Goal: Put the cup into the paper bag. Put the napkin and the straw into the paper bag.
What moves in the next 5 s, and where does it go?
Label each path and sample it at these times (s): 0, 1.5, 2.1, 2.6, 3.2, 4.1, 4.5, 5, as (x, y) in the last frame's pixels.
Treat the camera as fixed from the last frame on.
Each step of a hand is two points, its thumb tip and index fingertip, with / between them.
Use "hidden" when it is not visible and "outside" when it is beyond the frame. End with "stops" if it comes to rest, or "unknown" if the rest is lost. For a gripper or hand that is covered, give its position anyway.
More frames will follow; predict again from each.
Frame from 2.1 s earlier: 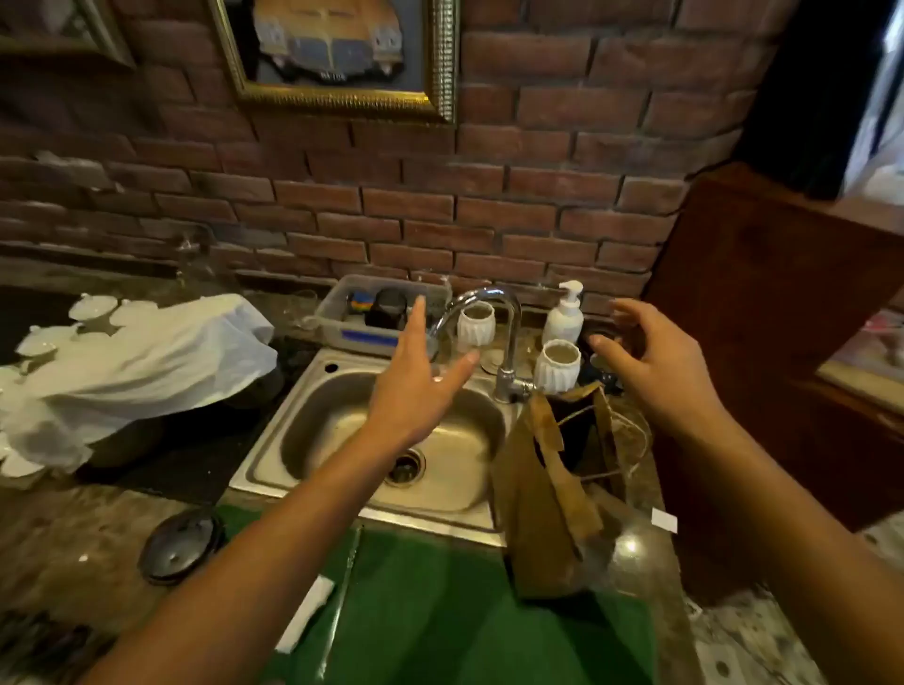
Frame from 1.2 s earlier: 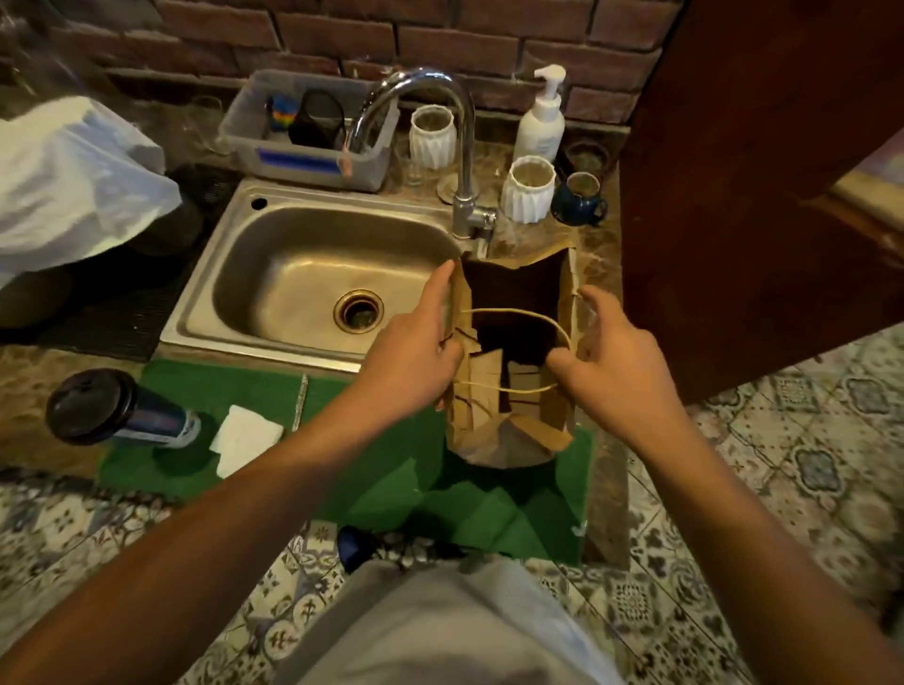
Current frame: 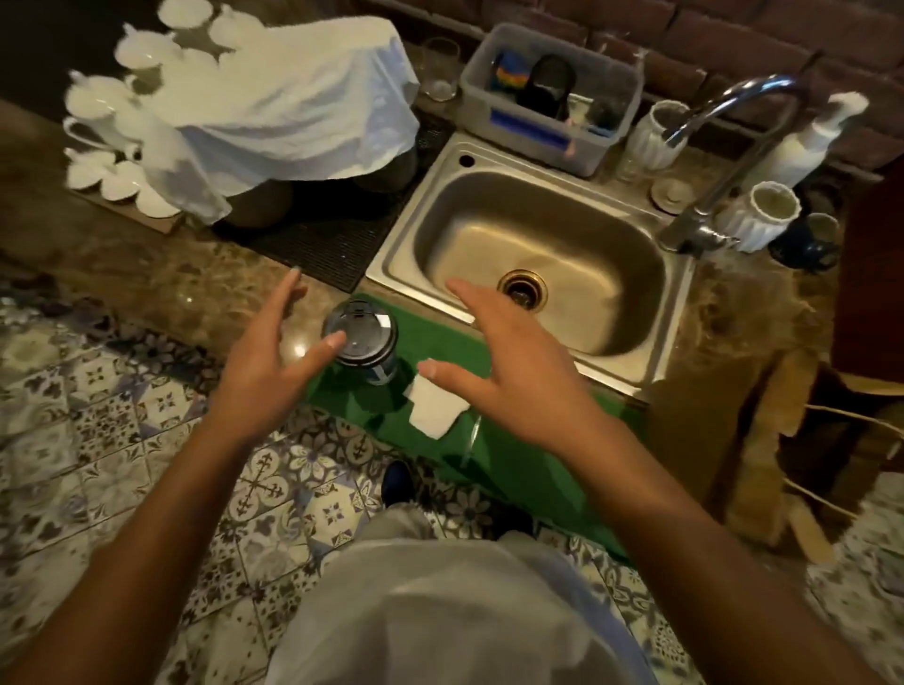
brown paper bag: (770, 452) (770, 452) (798, 483) (753, 477) (767, 472) (734, 463) (737, 452) (757, 452)
dark cup with black lid: (364, 340) outside outside outside (806, 449) (796, 424) (823, 442) (823, 442)
left hand: (342, 337)/(296, 267) (893, 247)/outside (804, 443)/(825, 343) (736, 420)/(767, 347) (719, 389)/(762, 317) (737, 403)/(760, 330) (760, 417)/(760, 345) (570, 337)/(577, 284)
right hand: (420, 363)/(448, 275) outside outside outside (812, 504)/(800, 392) (824, 450)/(794, 367) outside (649, 318)/(678, 234)

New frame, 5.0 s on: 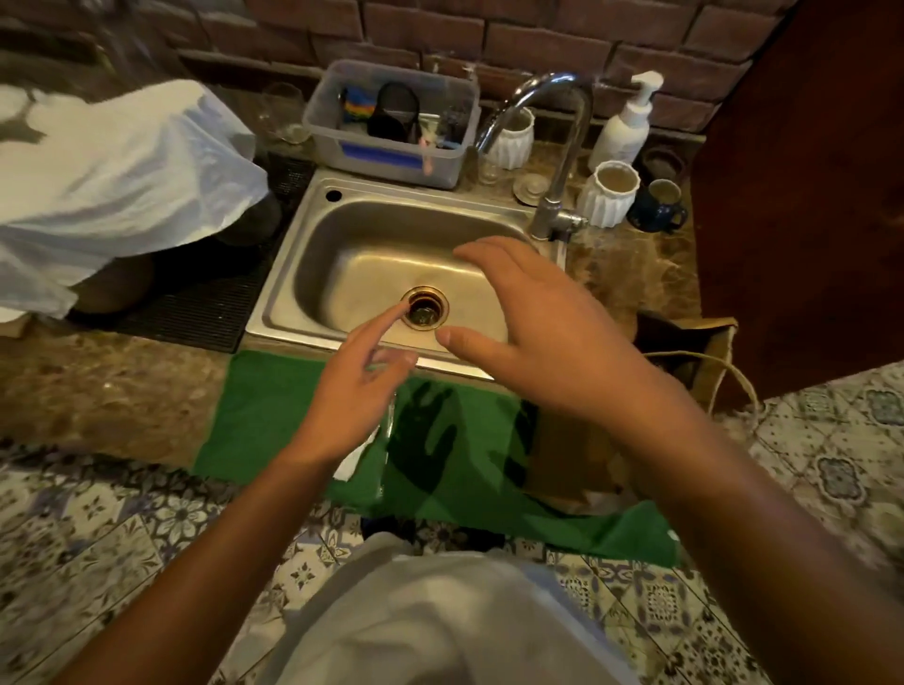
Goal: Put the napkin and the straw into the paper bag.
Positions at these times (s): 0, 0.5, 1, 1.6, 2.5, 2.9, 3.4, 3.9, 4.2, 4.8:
brown paper bag: (636, 410) (636, 410) (636, 410) (636, 410) (636, 410) (636, 410) (636, 410) (618, 428) (603, 439) (618, 416)
white napkin: (353, 458) (353, 458) (353, 458) (345, 446) (317, 392) (434, 367) (731, 366) (778, 325) (714, 332) (640, 419)
wrapped straw: (386, 445) (386, 445) (386, 445) (388, 423) (403, 378) (578, 262) (772, 268) (814, 291) (736, 398) (669, 371)
left hand: (414, 353)/(409, 300) (293, 387)/(270, 339) (315, 418)/(303, 369) (331, 432)/(335, 402) (311, 388)/(308, 350) (429, 340)/(422, 244) (683, 342)/(657, 248) (618, 411)/(632, 328) (571, 406)/(594, 325) (543, 374)/(553, 300)
right hand: (440, 326)/(457, 239) (317, 369)/(354, 318) (370, 408)/(402, 366) (387, 443)/(391, 429) (400, 401)/(403, 388) (554, 340)/(525, 323) (748, 356)/(735, 332) (783, 325)/(777, 310) (726, 341)/(712, 328) (663, 420)/(647, 417)

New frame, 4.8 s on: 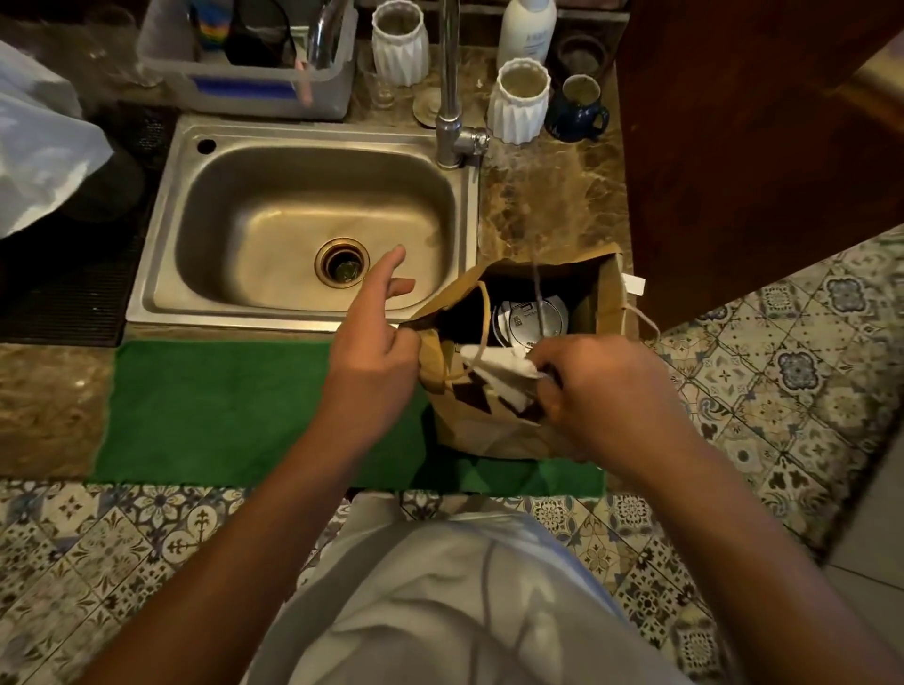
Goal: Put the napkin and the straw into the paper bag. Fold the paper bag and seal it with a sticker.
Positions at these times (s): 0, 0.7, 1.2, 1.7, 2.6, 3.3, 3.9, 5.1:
brown paper bag: (516, 360) (505, 363) (512, 357) (506, 353) (441, 349) (441, 356) (452, 352) (451, 360)
white napkin: (501, 371) (469, 399) (469, 399) hidden hidden hidden hidden hidden
wrapped straw: (538, 311) (572, 316) hidden hidden hidden hidden hidden hidden
left hand: (403, 333)/(399, 246) (421, 356)/(420, 269) (424, 353)/(419, 267) (412, 342)/(446, 299) (349, 267)/(366, 255) (382, 393)/(357, 337) (372, 373)/(358, 366) (364, 359)/(359, 339)
right hand: (533, 367)/(521, 365) (547, 330)/(549, 308) (532, 343)/(529, 338) (610, 284)/(616, 200) (523, 353)/(527, 296) (524, 360)/(514, 349) (535, 356)/(535, 317) (525, 343)/(521, 332)

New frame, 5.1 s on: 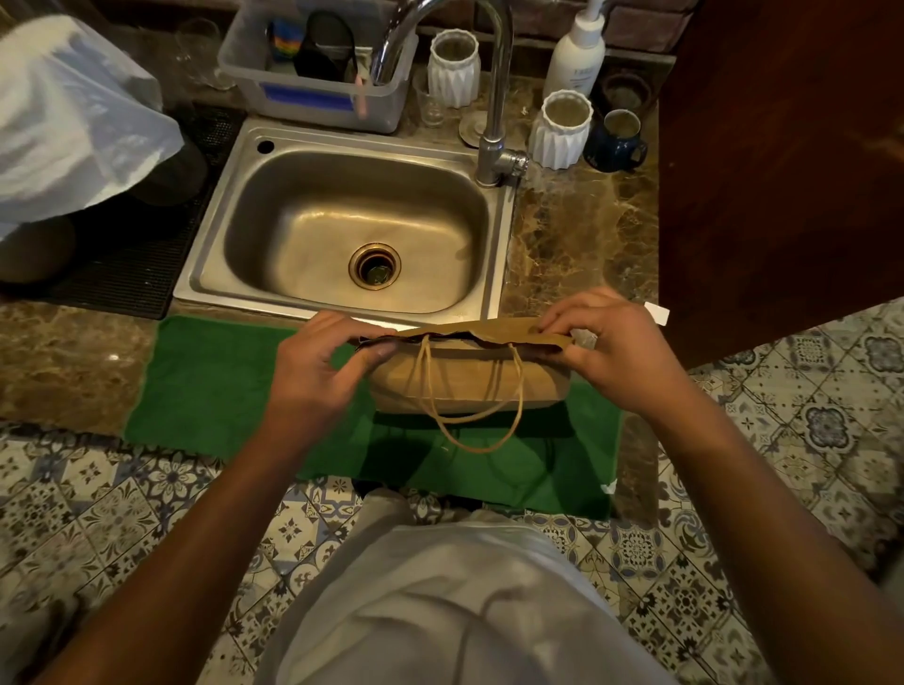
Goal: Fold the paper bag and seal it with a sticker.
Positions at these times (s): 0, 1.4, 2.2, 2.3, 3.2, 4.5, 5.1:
brown paper bag: (469, 364) (461, 378) (463, 382) (461, 381) (454, 390) (488, 368) (488, 365)
left hand: (388, 349)/(386, 330) (445, 360)/(450, 337) (470, 356)/(446, 358) (466, 356)/(447, 355) (460, 361)/(447, 355) (448, 343)/(446, 344) (444, 344)/(452, 331)
right hand: (543, 352)/(540, 341) (501, 348)/(485, 332) (511, 353)/(498, 332) (506, 355)/(497, 331) (457, 364)/(469, 352) (550, 339)/(542, 324) (668, 293)/(681, 293)

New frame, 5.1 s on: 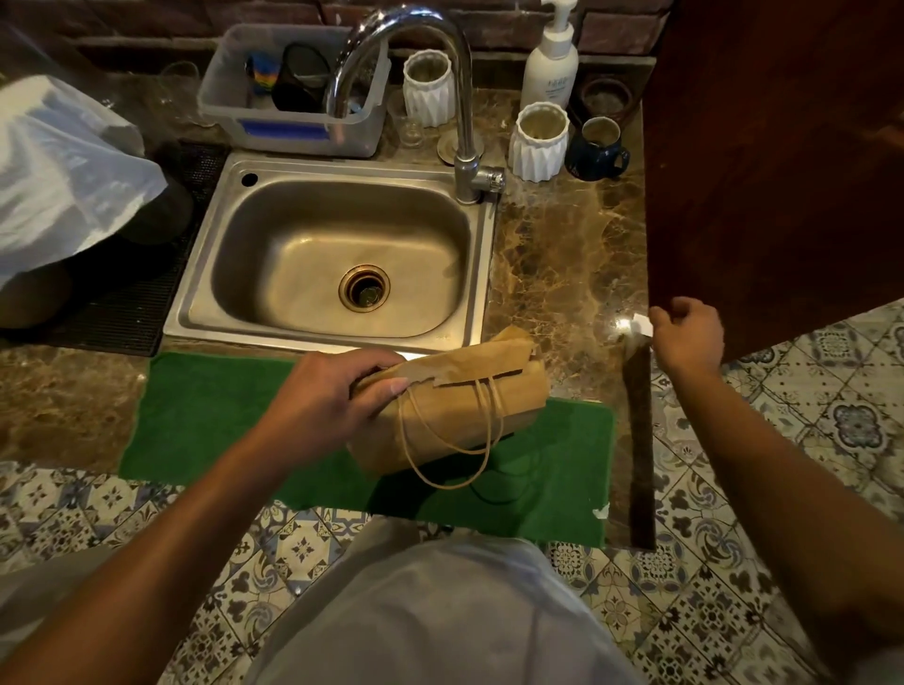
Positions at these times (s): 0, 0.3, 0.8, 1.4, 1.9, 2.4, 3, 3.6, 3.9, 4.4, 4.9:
brown paper bag: (452, 400) (450, 403) (445, 400) (444, 403) (443, 404) (442, 404) (421, 414) (441, 422) (433, 427) (436, 421) (436, 418)
small white sticker: (643, 325) (646, 324) (642, 322) (644, 323) (642, 323) (645, 322) (480, 364) (445, 432) (441, 426) (435, 421) (439, 411)
left hand: (405, 380)/(415, 365) (405, 383)/(412, 360) (399, 382)/(407, 360) (398, 384)/(402, 362) (396, 386)/(403, 362) (393, 389)/(401, 363) (377, 394)/(381, 390) (421, 438)/(437, 452) (414, 448)/(432, 457) (425, 443)/(443, 459) (437, 397)/(441, 451)
right hand: (655, 306)/(672, 304) (651, 329)/(652, 332) (655, 324)/(656, 332) (656, 321)/(657, 333) (655, 321)/(654, 333) (659, 318)/(658, 328) (483, 374)/(481, 379) (437, 432)/(454, 447) (436, 423)/(441, 439) (426, 422)/(435, 432) (427, 414)/(450, 427)

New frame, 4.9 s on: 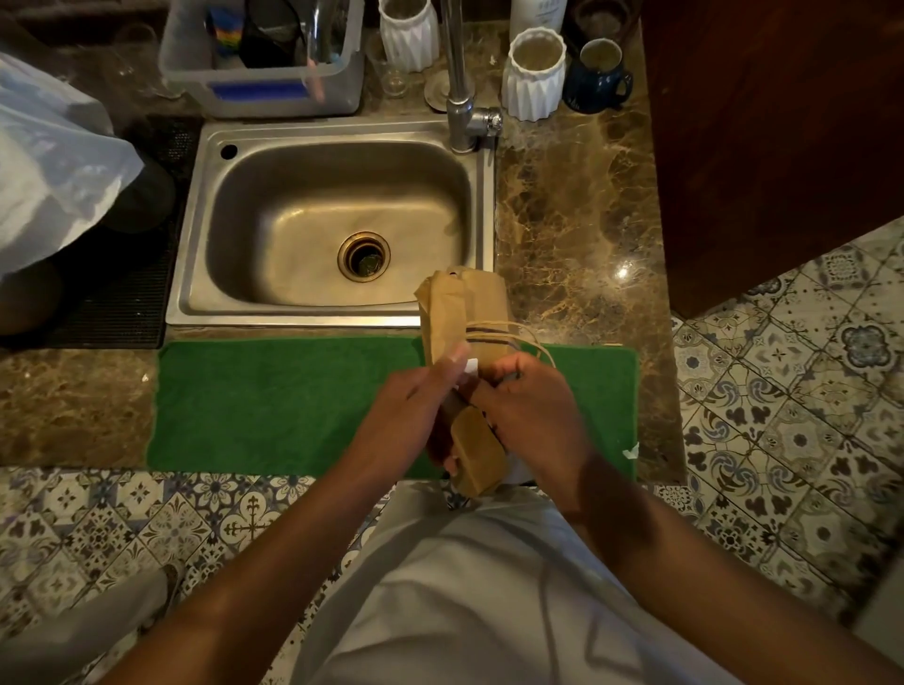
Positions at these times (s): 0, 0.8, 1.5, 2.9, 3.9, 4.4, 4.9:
brown paper bag: (466, 374) (462, 375) (461, 350) (468, 354) (465, 366) (467, 429) (462, 394)
small white sticker: (469, 367) (460, 373) (468, 379) (473, 369) (464, 386) (471, 417) (441, 390)
left hand: (469, 351)/(475, 407) (451, 362)/(459, 421) (466, 366)/(458, 408) (460, 358)/(460, 401) (455, 370)/(447, 423) (473, 394)/(432, 430) (455, 376)/(428, 374)
right hand: (456, 372)/(480, 382) (458, 385)/(465, 395) (446, 425)/(468, 368) (485, 430)/(471, 385) (481, 431)/(482, 377) (470, 395)/(454, 337) (488, 369)/(485, 352)

